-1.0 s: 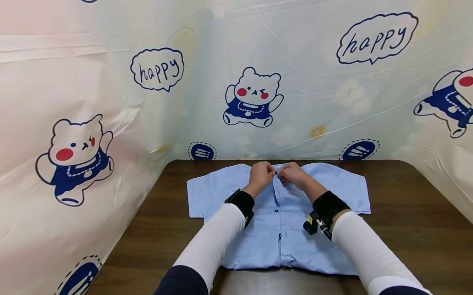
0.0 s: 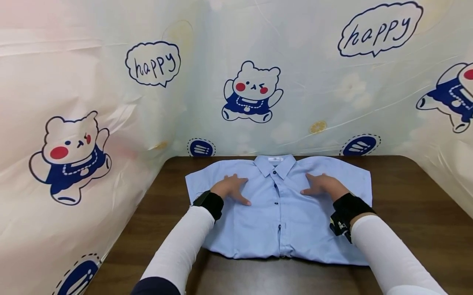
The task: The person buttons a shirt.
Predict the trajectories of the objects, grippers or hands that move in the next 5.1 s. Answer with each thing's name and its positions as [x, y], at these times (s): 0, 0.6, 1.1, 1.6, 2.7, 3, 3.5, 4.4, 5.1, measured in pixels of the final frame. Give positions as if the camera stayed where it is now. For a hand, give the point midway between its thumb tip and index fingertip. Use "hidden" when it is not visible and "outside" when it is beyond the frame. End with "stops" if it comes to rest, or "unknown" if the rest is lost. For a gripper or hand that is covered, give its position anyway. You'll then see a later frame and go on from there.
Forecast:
left hand: [242, 192] [246, 188] [263, 184] [267, 185] stops
right hand: [299, 184] [292, 182] [271, 183] [279, 183] [271, 181] [270, 182] [270, 185] stops

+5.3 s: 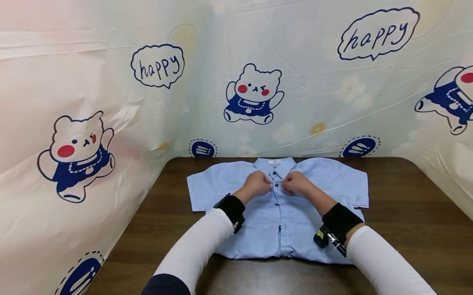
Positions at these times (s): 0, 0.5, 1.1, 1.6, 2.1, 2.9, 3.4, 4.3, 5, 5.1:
left hand: [263, 189] [236, 223] [234, 215] [256, 197] [264, 198] [268, 194] stops

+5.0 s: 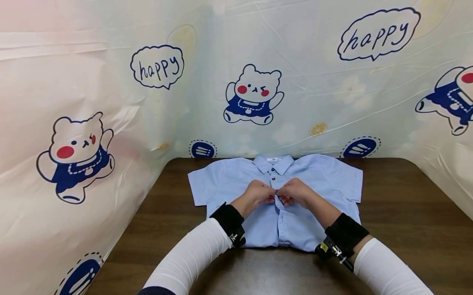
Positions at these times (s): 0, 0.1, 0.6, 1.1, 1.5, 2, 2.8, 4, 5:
left hand: [269, 193] [269, 194] [266, 196] [245, 229] [243, 224] [245, 218] [262, 211] [266, 207] [269, 202]

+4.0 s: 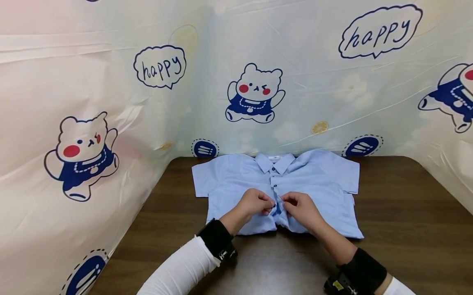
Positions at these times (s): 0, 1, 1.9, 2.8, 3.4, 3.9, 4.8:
light blue short-sleeved shirt: [277, 194] [277, 194] [277, 194] [278, 197] [278, 198] [277, 195] [283, 207]
left hand: [268, 205] [270, 200] [269, 204] [237, 217] [211, 233] [205, 216] [206, 166]
right hand: [275, 203] [271, 206] [273, 204] [296, 219] [327, 234] [339, 210] [339, 172]

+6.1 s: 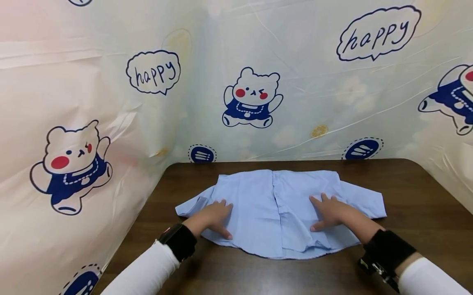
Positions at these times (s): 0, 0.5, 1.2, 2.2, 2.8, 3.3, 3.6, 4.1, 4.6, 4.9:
light blue short-sleeved shirt: [280, 211] [277, 199] [278, 199] [279, 200] [278, 201] stops
left hand: [226, 222] [235, 216] [249, 235] [251, 234] [235, 243] [246, 222] [258, 180] [261, 179] [259, 180] [264, 179]
right hand: [304, 215] [295, 203] [309, 213] [307, 244] [307, 244] [295, 228] [273, 175] [269, 177] [273, 174] [268, 175]

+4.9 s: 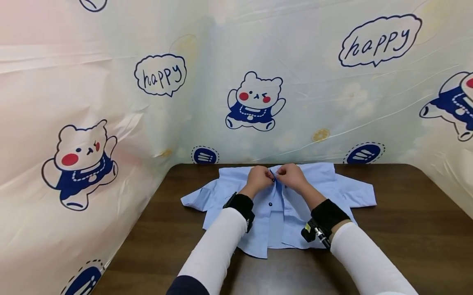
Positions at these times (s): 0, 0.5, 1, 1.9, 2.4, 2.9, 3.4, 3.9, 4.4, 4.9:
left hand: [266, 181] [268, 180] [267, 178] [266, 178] [267, 178] [265, 181] [262, 205] [264, 203] [267, 194] [268, 193]
right hand: [270, 177] [270, 179] [269, 178] [270, 181] [271, 181] [270, 182] [272, 204] [273, 199] [271, 194] [270, 191]

